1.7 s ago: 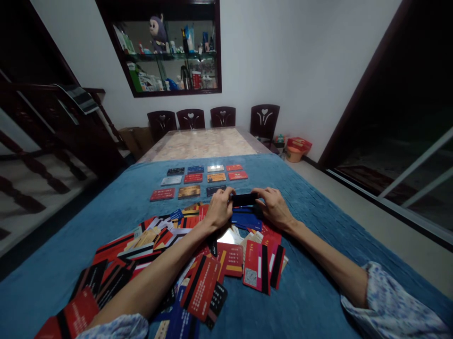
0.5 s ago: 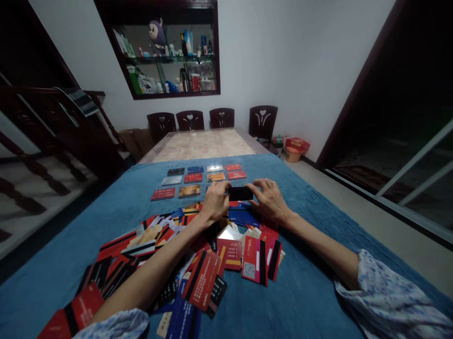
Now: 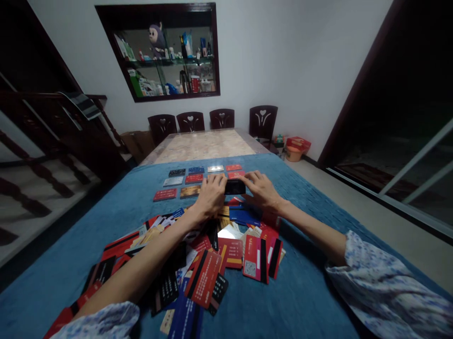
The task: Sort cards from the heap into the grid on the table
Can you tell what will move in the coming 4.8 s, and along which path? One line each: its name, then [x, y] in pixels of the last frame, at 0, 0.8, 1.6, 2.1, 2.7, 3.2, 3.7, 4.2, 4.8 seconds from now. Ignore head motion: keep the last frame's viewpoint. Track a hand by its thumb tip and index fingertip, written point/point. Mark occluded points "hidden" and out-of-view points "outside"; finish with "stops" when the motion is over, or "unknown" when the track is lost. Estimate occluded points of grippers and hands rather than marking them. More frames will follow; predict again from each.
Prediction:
black card: [235, 186] [219, 185] [218, 187] stops
left hand: [221, 194]/[227, 182] [210, 194]/[213, 188] [207, 198]/[211, 194] [208, 196]/[211, 192] [209, 197]/[215, 189] [222, 211]/[227, 208] [235, 220]/[235, 218] [230, 220]/[231, 223] [231, 208]/[234, 209]
right hand: [243, 192]/[238, 179] [228, 192]/[224, 183] [228, 194]/[224, 189] [228, 194]/[225, 188] [228, 195]/[223, 182] [242, 200]/[238, 197] [247, 216]/[243, 209] [247, 219]/[242, 212] [250, 204]/[245, 204]

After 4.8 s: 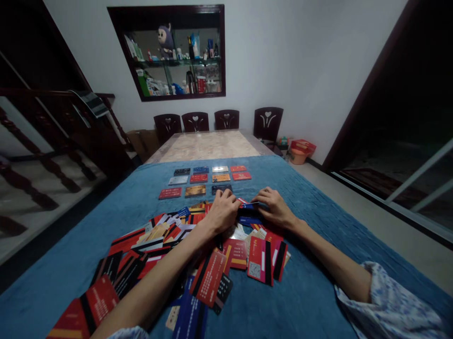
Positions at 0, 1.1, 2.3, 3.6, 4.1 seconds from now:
blue card with white lettering: [248, 208] [246, 198] [243, 201] [239, 194] [232, 189]
left hand: [236, 209]/[239, 210] [230, 205]/[237, 205] [230, 202]/[235, 201] [224, 199]/[231, 190] [218, 197]/[225, 184]
right hand: [255, 205]/[250, 205] [255, 197]/[252, 197] [253, 200]/[244, 194] [248, 199]/[244, 188] [240, 195]/[234, 182]

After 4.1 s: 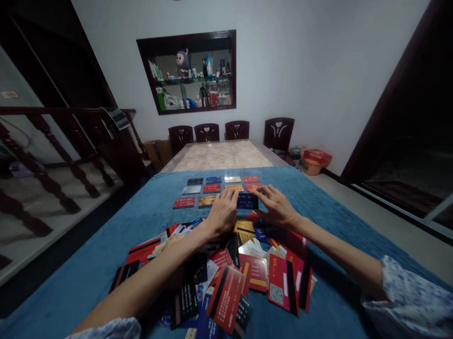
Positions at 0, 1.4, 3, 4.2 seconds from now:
blue card with white lettering: [247, 201] [215, 180] stops
left hand: [233, 208]/[241, 194] [206, 188]/[210, 181] [207, 185]/[211, 183] [217, 194]/[219, 194]
right hand: [256, 207]/[249, 193] [224, 186]/[220, 179] [221, 183]/[219, 180] [234, 186]/[233, 188]

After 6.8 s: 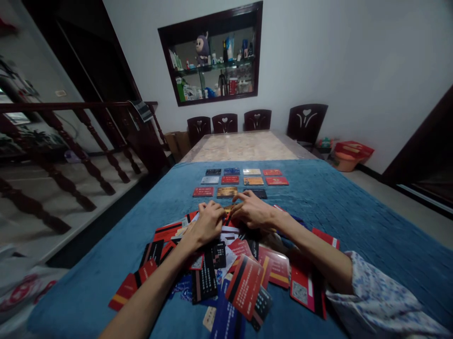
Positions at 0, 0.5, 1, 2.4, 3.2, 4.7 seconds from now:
red card: hidden [235, 209] [236, 209] [236, 208] [240, 200] [231, 207]
left hand: [220, 218]/[226, 222] [229, 221]/[234, 223] [229, 218]/[233, 224] [222, 210]/[228, 210] [223, 209]/[229, 208] [218, 214]/[225, 204]
right hand: [242, 220]/[233, 225] [250, 218]/[241, 215] [250, 218]/[239, 211] [249, 209]/[245, 209] [240, 193]/[236, 193] [243, 210]/[233, 200]

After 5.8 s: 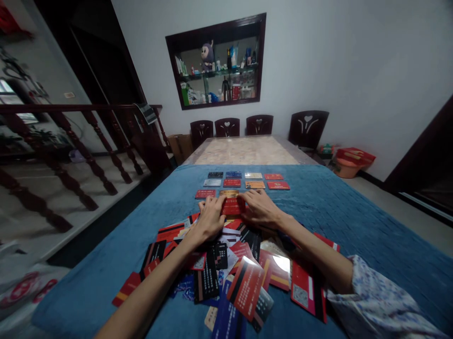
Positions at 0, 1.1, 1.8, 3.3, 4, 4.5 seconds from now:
red card: [232, 205] [233, 186] [232, 179] stops
left hand: [221, 215]/[227, 199] [221, 193]/[228, 185] [223, 186]/[227, 181] unknown
right hand: [243, 212]/[238, 199] [240, 195]/[241, 188] [239, 186]/[239, 182] [241, 186]/[239, 183] [248, 185]/[244, 182] [261, 194]/[258, 193]

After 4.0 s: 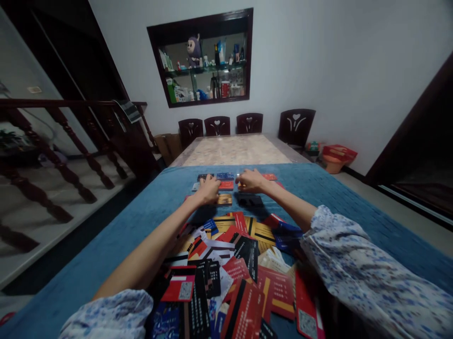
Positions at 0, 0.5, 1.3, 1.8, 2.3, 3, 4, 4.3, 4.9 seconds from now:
blue card with black stripe: [286, 232] [286, 232] [285, 231] [289, 234] [292, 231] [288, 221] [290, 222] [285, 223] [280, 221]
left hand: [215, 194]/[221, 189] [223, 204]/[228, 201] [278, 240]/[275, 237] [283, 247]/[280, 243] [278, 229]/[274, 238] [266, 222]/[272, 230] [275, 221]/[281, 215] [271, 221]/[277, 220] [260, 223]/[271, 215]
right hand: [240, 188]/[236, 185] [255, 198]/[252, 197] [291, 233]/[284, 225] [299, 247]/[287, 232] [303, 231]/[293, 230] [300, 225]/[297, 228] [292, 220]/[281, 213] [288, 220]/[279, 217] [292, 228]/[283, 214]

